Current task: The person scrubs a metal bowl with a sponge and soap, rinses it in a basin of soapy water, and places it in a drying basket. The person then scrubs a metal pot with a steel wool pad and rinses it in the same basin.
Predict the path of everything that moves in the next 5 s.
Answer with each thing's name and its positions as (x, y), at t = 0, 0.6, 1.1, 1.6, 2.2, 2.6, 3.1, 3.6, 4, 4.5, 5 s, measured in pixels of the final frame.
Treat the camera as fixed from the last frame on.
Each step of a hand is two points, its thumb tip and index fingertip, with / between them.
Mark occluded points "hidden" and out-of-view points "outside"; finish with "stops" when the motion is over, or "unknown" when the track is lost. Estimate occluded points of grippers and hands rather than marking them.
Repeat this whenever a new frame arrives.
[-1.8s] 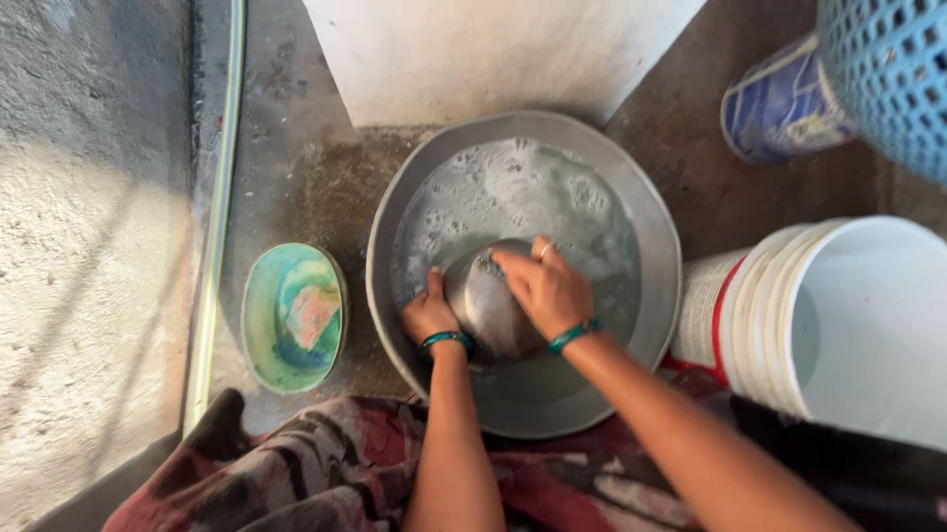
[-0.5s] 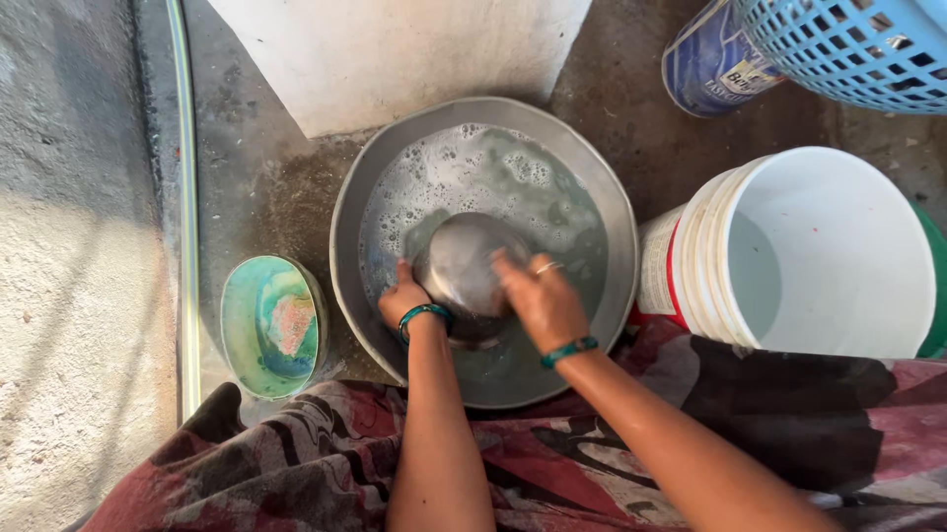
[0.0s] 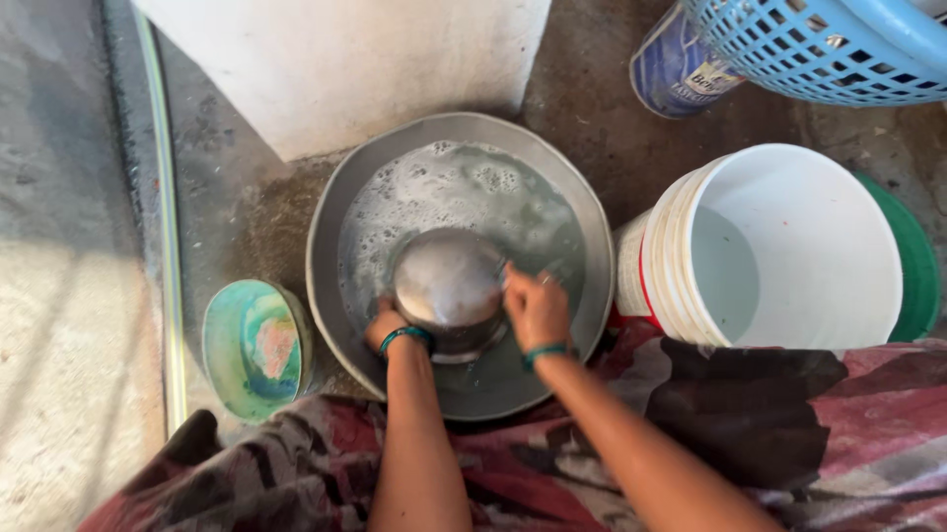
steel pot: (450, 288) (452, 291) (454, 285) (449, 292) (456, 287) (457, 305) (460, 293) (453, 304) (461, 299) (464, 298) (457, 307)
steel wool pad: (502, 276) (503, 282) (497, 287) (512, 273) (439, 286) (417, 277) (421, 307) (412, 316) (418, 305) (426, 293) (432, 281)
right hand: (500, 287)/(501, 279) (501, 297)/(500, 281) (501, 289)/(499, 288) (504, 292)/(507, 285) (471, 306)/(459, 282) (440, 296)/(433, 284) (452, 303)/(438, 291) (452, 321)/(424, 319) (497, 340)/(455, 350) (463, 311)/(447, 303) (465, 292)/(452, 277)

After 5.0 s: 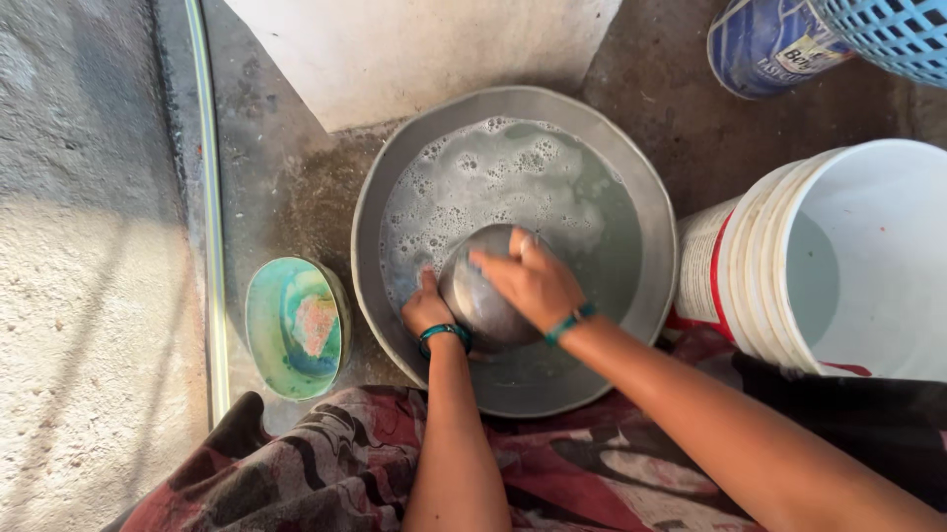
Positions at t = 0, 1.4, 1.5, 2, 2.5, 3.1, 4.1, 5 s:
steel pot: (493, 288) (522, 252) (523, 259) (529, 246) (530, 245) (528, 232) (530, 258) (529, 244)
left hand: (428, 271)/(440, 298) (509, 202)/(511, 228) (509, 209)/(509, 236) (511, 190)/(512, 217) (508, 186)/(509, 213) (507, 176)/(504, 200) (511, 242)/(508, 246) (501, 195)/(508, 227)
right hand: (507, 275)/(494, 258) (524, 271)/(530, 235) (531, 229)/(528, 212) (539, 237)/(540, 210) (525, 250)/(533, 213) (528, 221)/(525, 192) (521, 203)/(515, 198) (507, 263)/(516, 220)

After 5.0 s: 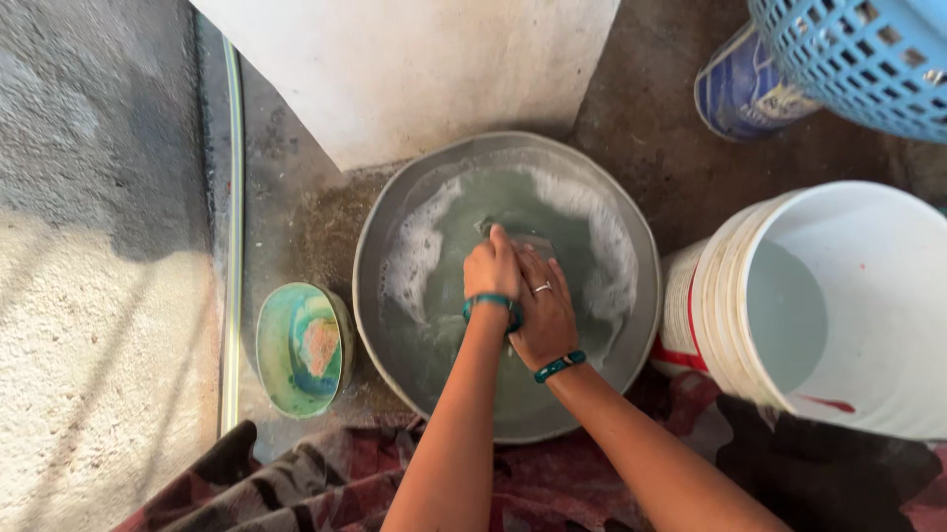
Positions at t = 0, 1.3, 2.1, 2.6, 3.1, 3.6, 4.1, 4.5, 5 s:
steel pot: (521, 278) (529, 273) (510, 277) (532, 307) (529, 268) (518, 300) (523, 318) (530, 278) (503, 349)
left hand: (496, 230)/(506, 259) (507, 212)/(510, 235) (490, 218)/(521, 245) (500, 268)/(506, 303) (507, 207)/(507, 234) (500, 234)/(504, 262) (496, 283)/(500, 291) (509, 216)/(508, 239) (503, 277)/(518, 290)
right hand: (495, 297)/(505, 256) (515, 268)/(526, 239) (507, 274)/(510, 247) (522, 246)/(517, 240) (521, 277)/(526, 238) (511, 238)/(508, 231) (521, 239)/(519, 241) (527, 269)/(534, 240) (501, 259)/(506, 276)

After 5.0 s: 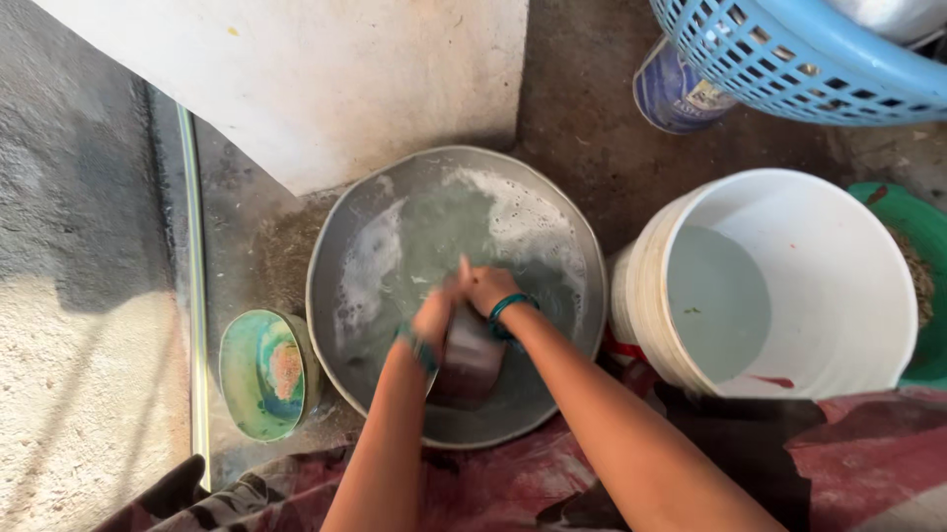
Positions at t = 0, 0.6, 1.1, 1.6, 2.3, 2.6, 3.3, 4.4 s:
steel pot: (469, 352) (485, 312) (495, 288) (484, 319) (490, 311) (478, 275) (432, 281) (450, 298)
left hand: (460, 282)/(480, 293) (454, 281)/(469, 314) (470, 227)/(473, 253) (449, 291)/(459, 328) (451, 279)/(464, 317) (443, 231)/(460, 264) (373, 233)/(399, 262) (439, 251)/(437, 265)
right hand: (463, 265)/(471, 281) (475, 258)/(476, 256) (473, 285)/(481, 248) (459, 238)/(470, 251) (521, 272)/(515, 278) (508, 265)/(505, 249) (478, 244)/(470, 235) (510, 240)/(504, 243)

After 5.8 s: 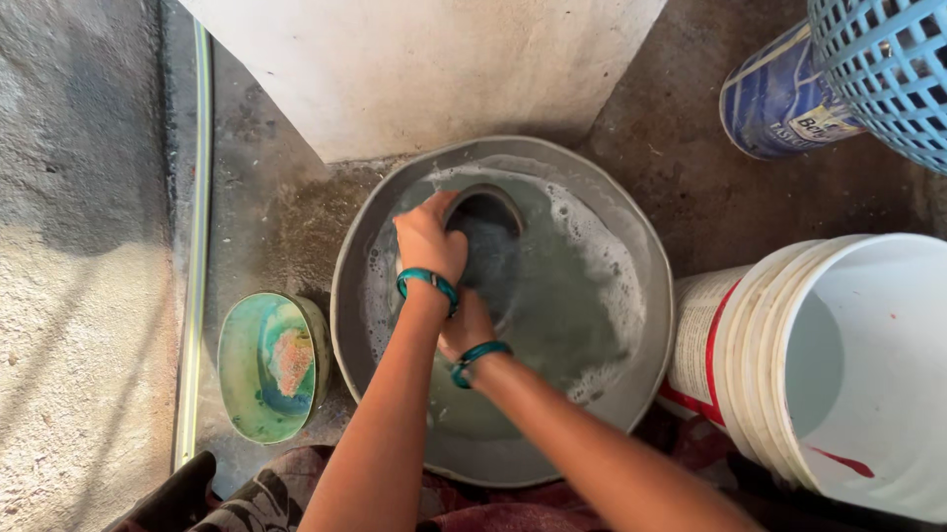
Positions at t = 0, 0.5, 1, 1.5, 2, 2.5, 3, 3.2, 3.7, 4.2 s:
steel pot: (479, 254) (476, 256) (489, 259) (492, 265) (492, 247) (492, 246) (501, 253) (500, 265) (494, 254) (500, 282)
left hand: (446, 233)/(458, 190) (444, 220)/(457, 182) (449, 234)/(465, 184) (457, 228)/(477, 188) (472, 225)/(493, 184) (465, 244)/(489, 193) (472, 221)/(493, 183) (481, 222)/(499, 186) (473, 235)/(488, 193) (425, 237)/(446, 256)
right hand: (440, 313)/(444, 317) (506, 281)/(497, 270) (478, 320)/(461, 298) (527, 260)/(512, 253) (491, 327)/(490, 325) (483, 312)/(487, 321) (522, 294)/(511, 284) (538, 245)/(524, 234) (481, 335)/(485, 330) (519, 258)/(515, 257)

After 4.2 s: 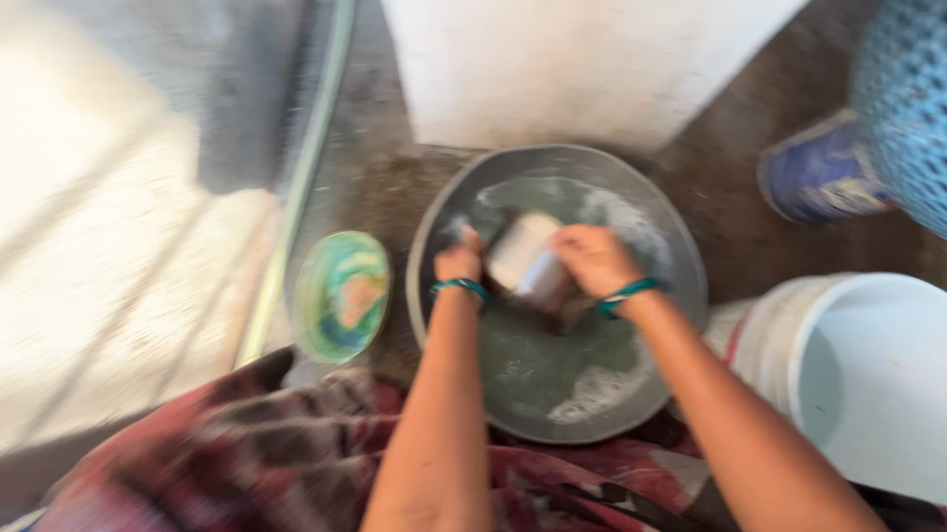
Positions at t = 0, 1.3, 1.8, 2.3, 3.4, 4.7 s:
steel pot: (536, 266) (540, 258) (571, 256) (560, 253) (544, 277) (659, 263)
steel wool pad: (456, 232) (356, 284) stops
left hand: (469, 227)/(481, 250) (547, 285)/(550, 279) (534, 283)/(503, 241) (510, 268)/(492, 234) (492, 273)/(487, 242) (662, 208)/(639, 234)
right hand: (557, 246)/(551, 248) (606, 257)/(574, 219) (525, 318)/(527, 301) (522, 304)/(526, 307) (534, 327)/(532, 317) (769, 316)/(777, 305)

